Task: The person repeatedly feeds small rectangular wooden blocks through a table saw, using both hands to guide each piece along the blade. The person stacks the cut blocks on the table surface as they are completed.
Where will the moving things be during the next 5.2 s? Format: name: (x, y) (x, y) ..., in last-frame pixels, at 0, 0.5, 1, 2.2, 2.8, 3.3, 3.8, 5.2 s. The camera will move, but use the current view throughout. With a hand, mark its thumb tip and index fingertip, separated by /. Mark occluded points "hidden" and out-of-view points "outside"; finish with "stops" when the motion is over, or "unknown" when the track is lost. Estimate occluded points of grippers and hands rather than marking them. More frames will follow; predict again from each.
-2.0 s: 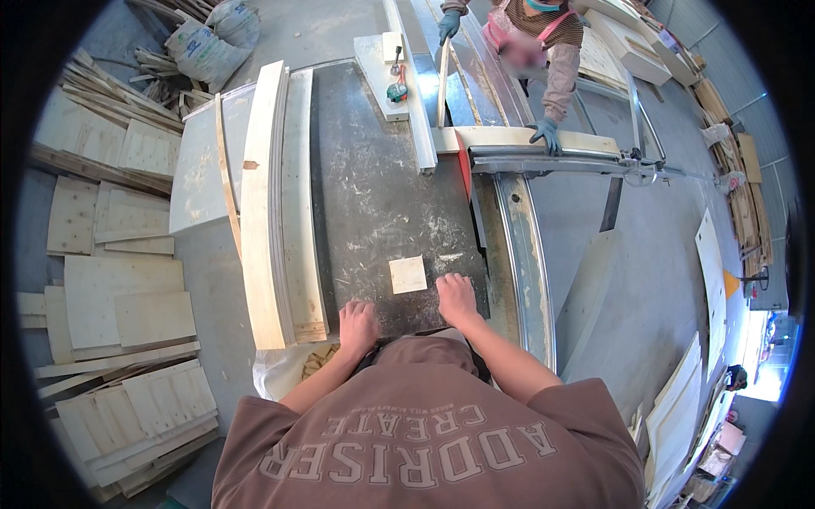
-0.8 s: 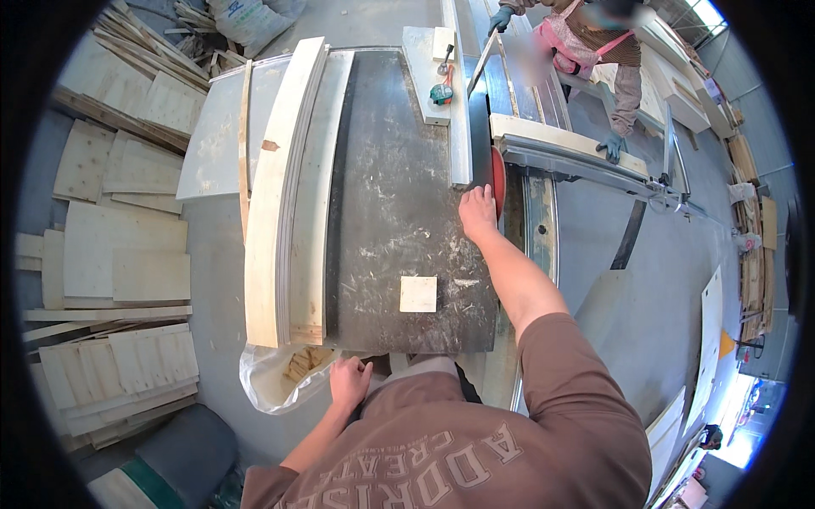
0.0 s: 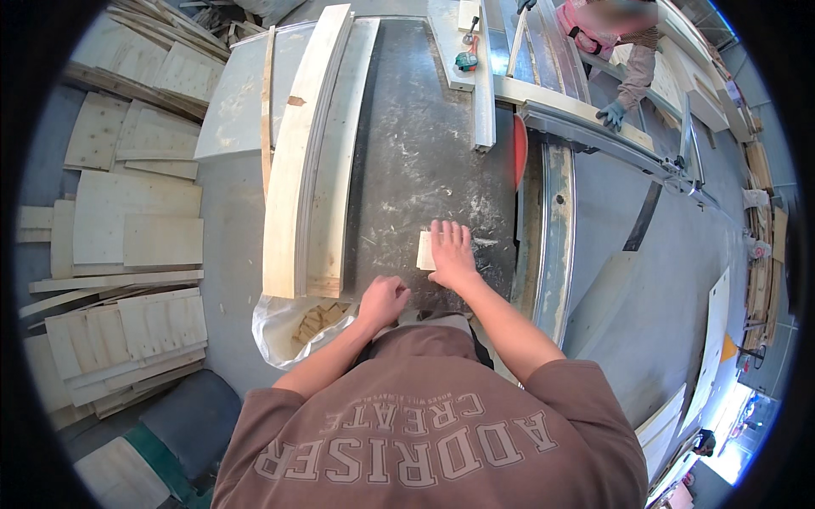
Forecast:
stack of square wooden blocks: (423, 253) (439, 250) stops
left hand: (408, 292)/(401, 291) (431, 272)/(432, 253) (426, 276)/(422, 222) (418, 268)/(428, 233) (429, 268)/(418, 239) (425, 273)/(408, 248) (405, 283)/(395, 264) (406, 298)/(407, 289)
right hand: (433, 269)/(441, 222) (440, 264)/(449, 248) (444, 262)/(459, 231) (454, 270)/(452, 238) (438, 275)/(449, 250) (463, 248)/(467, 240) (466, 220)/(470, 213) (435, 294)/(449, 288)

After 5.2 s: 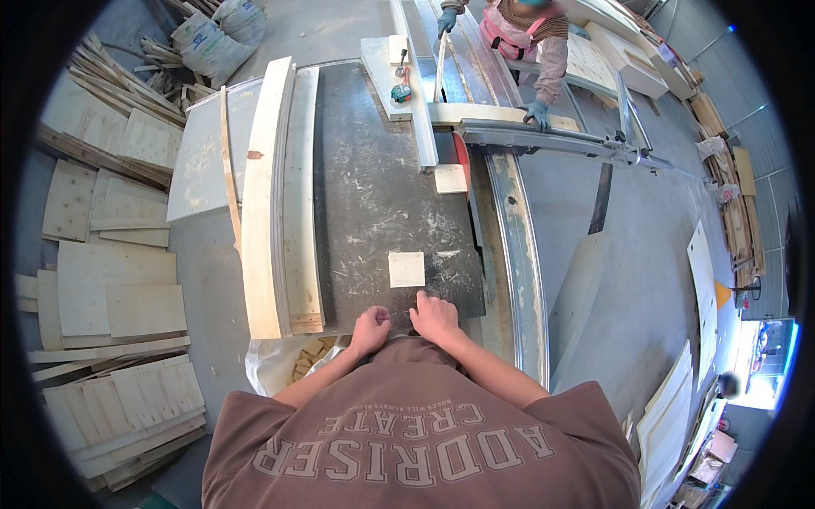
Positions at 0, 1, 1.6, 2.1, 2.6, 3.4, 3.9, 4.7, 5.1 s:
square wooden block: (451, 178) (451, 178) (458, 226) (444, 233) (404, 266) hidden hidden hidden hidden
square wooden block: hidden (454, 172) (454, 172) (454, 172) (454, 172) (436, 181) (405, 225) hidden hidden
left hand: (386, 321)/(385, 314) (388, 321)/(387, 313) (382, 327)/(380, 320) (376, 333)/(373, 325) (381, 328)/(378, 320) (375, 341)/(372, 333) (387, 295)/(380, 278) (404, 289)/(389, 251) (396, 291)/(399, 251)
right hand: (412, 311)/(424, 303) (412, 311)/(424, 304) (444, 244)/(473, 231) (432, 251)/(461, 234) (415, 288)/(408, 252) (440, 215)/(434, 189) (407, 289)/(398, 249) (413, 281)/(429, 242) (428, 281)/(413, 252)

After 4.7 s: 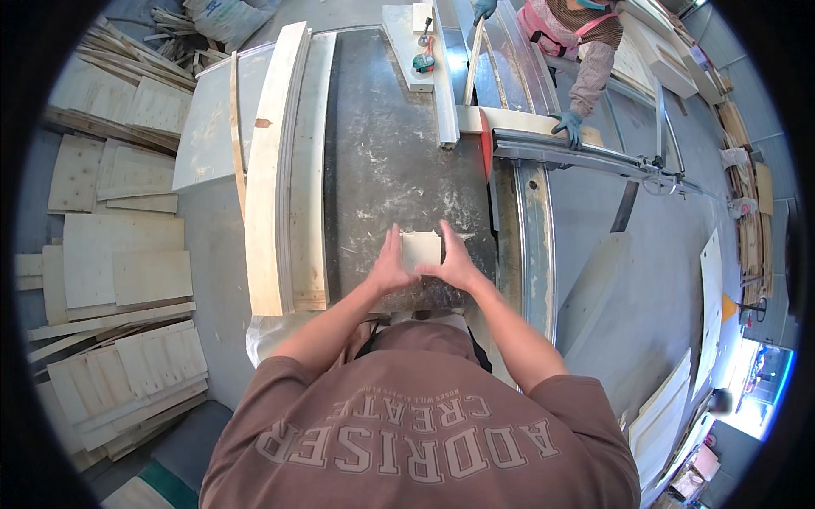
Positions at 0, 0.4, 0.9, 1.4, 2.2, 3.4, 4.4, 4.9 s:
square wooden block: hidden (472, 165) (472, 165) (478, 165) (413, 239) hidden hidden hidden
left hand: (414, 269)/(401, 228) (406, 271)/(412, 230) (413, 272)/(405, 216) (396, 295)/(366, 253) (405, 266)/(396, 247) (406, 260)/(414, 228) stops
right hand: (424, 263)/(444, 222) (439, 263)/(426, 231) (438, 233)/(441, 199) (462, 182)/(460, 153) (420, 258)/(426, 213) (440, 266)/(430, 234) stops

